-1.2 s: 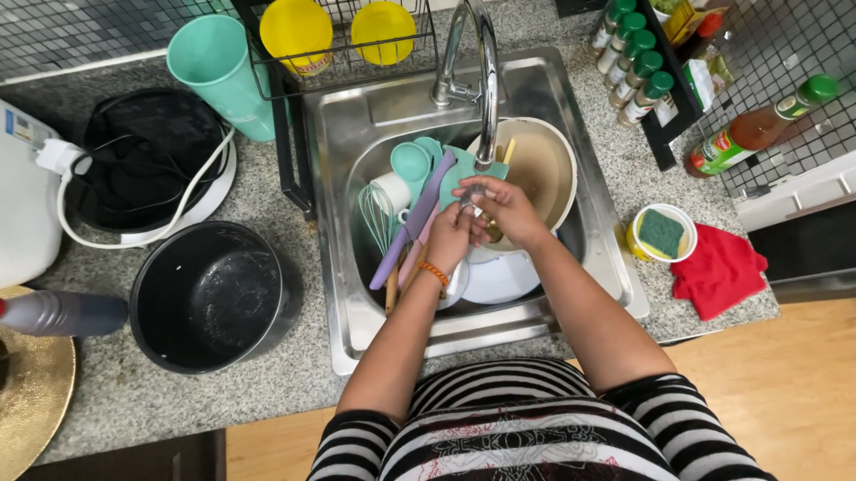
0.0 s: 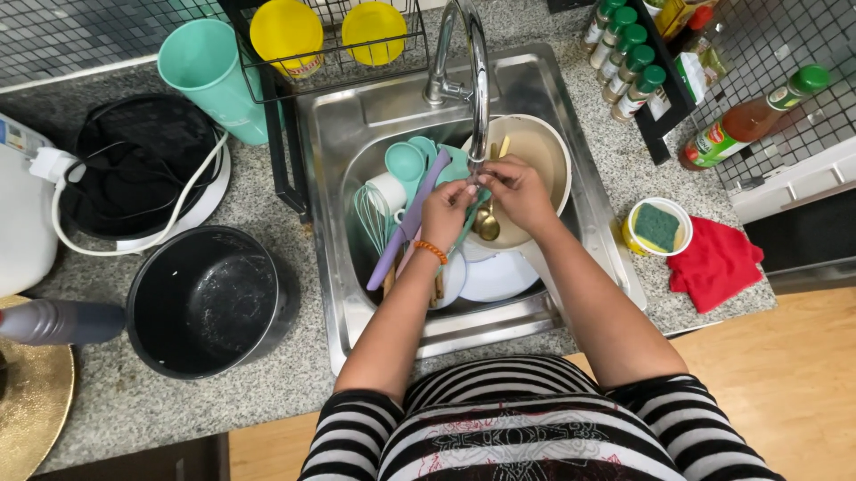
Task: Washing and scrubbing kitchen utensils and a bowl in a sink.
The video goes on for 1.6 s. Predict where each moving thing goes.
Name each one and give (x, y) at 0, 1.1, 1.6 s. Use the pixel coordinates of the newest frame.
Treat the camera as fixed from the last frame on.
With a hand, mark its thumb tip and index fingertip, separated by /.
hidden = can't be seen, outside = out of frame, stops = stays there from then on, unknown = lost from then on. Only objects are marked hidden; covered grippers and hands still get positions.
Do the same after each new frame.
small shiny metal piece: (476, 183) (541, 185) (562, 183)
left hand: (474, 189)/(474, 186) (534, 184)/(534, 173) (552, 183)/(554, 172)
right hand: (481, 178)/(476, 169) (557, 190)/(549, 176) (578, 187)/(569, 174)

